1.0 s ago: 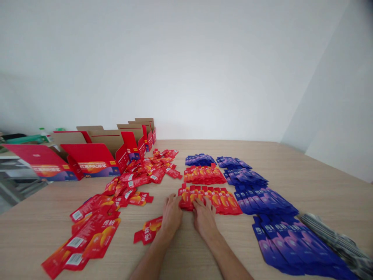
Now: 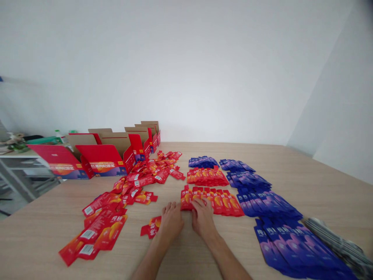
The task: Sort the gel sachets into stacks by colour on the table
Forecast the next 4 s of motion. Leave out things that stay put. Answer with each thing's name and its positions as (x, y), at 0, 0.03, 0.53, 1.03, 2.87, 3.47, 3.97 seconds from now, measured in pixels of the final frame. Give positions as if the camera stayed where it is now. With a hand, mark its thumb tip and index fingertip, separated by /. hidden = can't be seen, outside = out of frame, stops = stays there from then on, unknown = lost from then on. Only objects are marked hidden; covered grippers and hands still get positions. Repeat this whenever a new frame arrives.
red gel sachet: (153, 228) (153, 228) (162, 224) (189, 199) (232, 201) stops
left hand: (177, 219)/(181, 206) (176, 220)/(180, 207) (173, 220)/(179, 206) (175, 197)/(173, 193) (230, 214)/(230, 202) (232, 215)/(233, 201) (234, 212)/(234, 205)
right hand: (196, 211)/(191, 202) (196, 212)/(190, 203) (186, 223)/(181, 211) (192, 204)/(192, 203) (239, 218)/(233, 204) (242, 219)/(237, 203) (239, 215)/(237, 205)

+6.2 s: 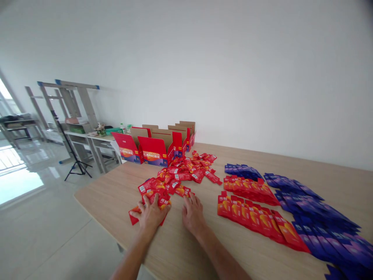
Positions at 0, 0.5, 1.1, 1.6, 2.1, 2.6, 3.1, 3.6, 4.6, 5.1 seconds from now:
red gel sachet: (161, 212) (184, 202) (195, 205) (198, 213) (199, 215) (196, 212) (216, 213) (243, 219) (279, 225) (281, 227)
red gel sachet: (150, 209) (173, 205) (178, 204) stops
red gel sachet: (136, 215) (165, 207) stops
left hand: (168, 204)/(157, 195) (186, 204)/(182, 196) (193, 198)/(191, 203) (199, 196)/(196, 201) (198, 195)/(196, 202) (195, 193)/(191, 200) (214, 221)/(207, 204) (245, 235)/(239, 216) (274, 238)/(268, 222) (279, 241)/(277, 227)
right hand: (186, 208)/(185, 196) (192, 213)/(188, 203) (198, 205)/(195, 207) (203, 214)/(201, 218) (204, 213)/(204, 219) (202, 218)/(202, 225) (224, 221)/(222, 227) (252, 227)/(249, 224) (295, 246)/(289, 231) (297, 249)/(290, 233)

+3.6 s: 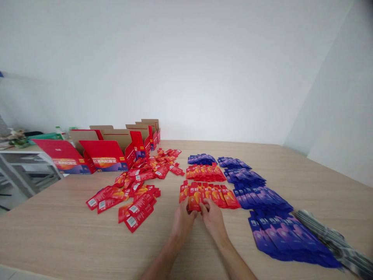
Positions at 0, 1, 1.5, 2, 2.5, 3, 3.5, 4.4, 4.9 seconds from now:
red gel sachet: (195, 199) (222, 195) (224, 196) (218, 195) (219, 196) (219, 196) hidden hidden hidden
red gel sachet: (140, 204) (140, 204) (140, 204) (140, 204) (140, 204) (142, 206) (158, 199) (173, 209) (191, 201)
left hand: (196, 211)/(193, 197) (219, 206)/(216, 195) (222, 206)/(221, 197) (214, 205)/(214, 194) (166, 208)/(166, 197) (143, 207)/(143, 201) (153, 198)/(155, 202) (172, 192)/(171, 198) (195, 214)/(191, 198)
right hand: (202, 203)/(201, 201) (231, 206)/(229, 197) (233, 208)/(230, 198) (226, 206)/(224, 194) (184, 207)/(182, 196) (172, 211)/(167, 202) (168, 204)/(167, 201) (180, 216)/(179, 221) (199, 208)/(197, 208)

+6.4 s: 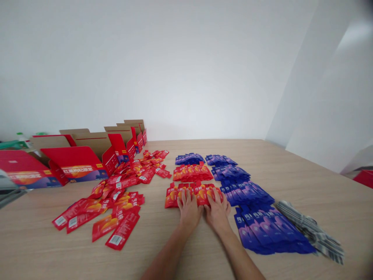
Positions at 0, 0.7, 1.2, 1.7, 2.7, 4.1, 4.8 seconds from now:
red gel sachet: (123, 230) (123, 230) (123, 230) (123, 230) (144, 215) (158, 214) (167, 201)
left hand: (201, 206)/(196, 196) (201, 205)/(196, 196) (196, 208)/(190, 194) (157, 217)/(155, 205) (138, 207)/(141, 210) (155, 197)/(157, 201) (166, 211)/(164, 208)
right hand: (208, 204)/(208, 195) (209, 206)/(208, 196) (204, 207)/(204, 195) (172, 210)/(170, 202) (158, 214)/(154, 210) (160, 212)/(165, 221) (170, 207)/(173, 204)

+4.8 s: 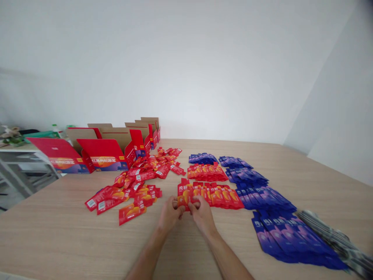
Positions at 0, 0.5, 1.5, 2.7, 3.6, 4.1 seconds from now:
red gel sachet: (185, 197) (202, 194) (213, 194) (209, 196) hidden hidden
red gel sachet: (132, 212) (132, 212) (132, 212) (132, 212) (150, 207) (173, 212)
right hand: (190, 203)/(191, 200) (209, 206)/(208, 196) (219, 203)/(218, 196) (193, 205)/(191, 195) (176, 208)/(172, 201) (175, 202)/(174, 208)

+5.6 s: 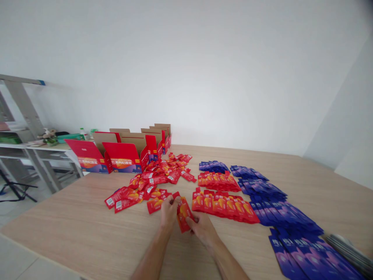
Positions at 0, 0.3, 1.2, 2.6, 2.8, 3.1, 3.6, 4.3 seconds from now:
red gel sachet: (184, 214) (184, 217) (208, 204) (217, 203) stops
left hand: (180, 197)/(176, 205) (181, 198)/(179, 202) (205, 203)/(199, 197) (211, 201)/(215, 199) (216, 207)/(213, 200) (215, 215)/(212, 200) stops
right hand: (185, 216)/(184, 221) (184, 217)/(185, 225) (222, 211)/(217, 205) (230, 213)/(225, 208) (229, 213)/(225, 207) (228, 214)/(221, 206) (231, 219)/(223, 207) (228, 219)/(222, 205)

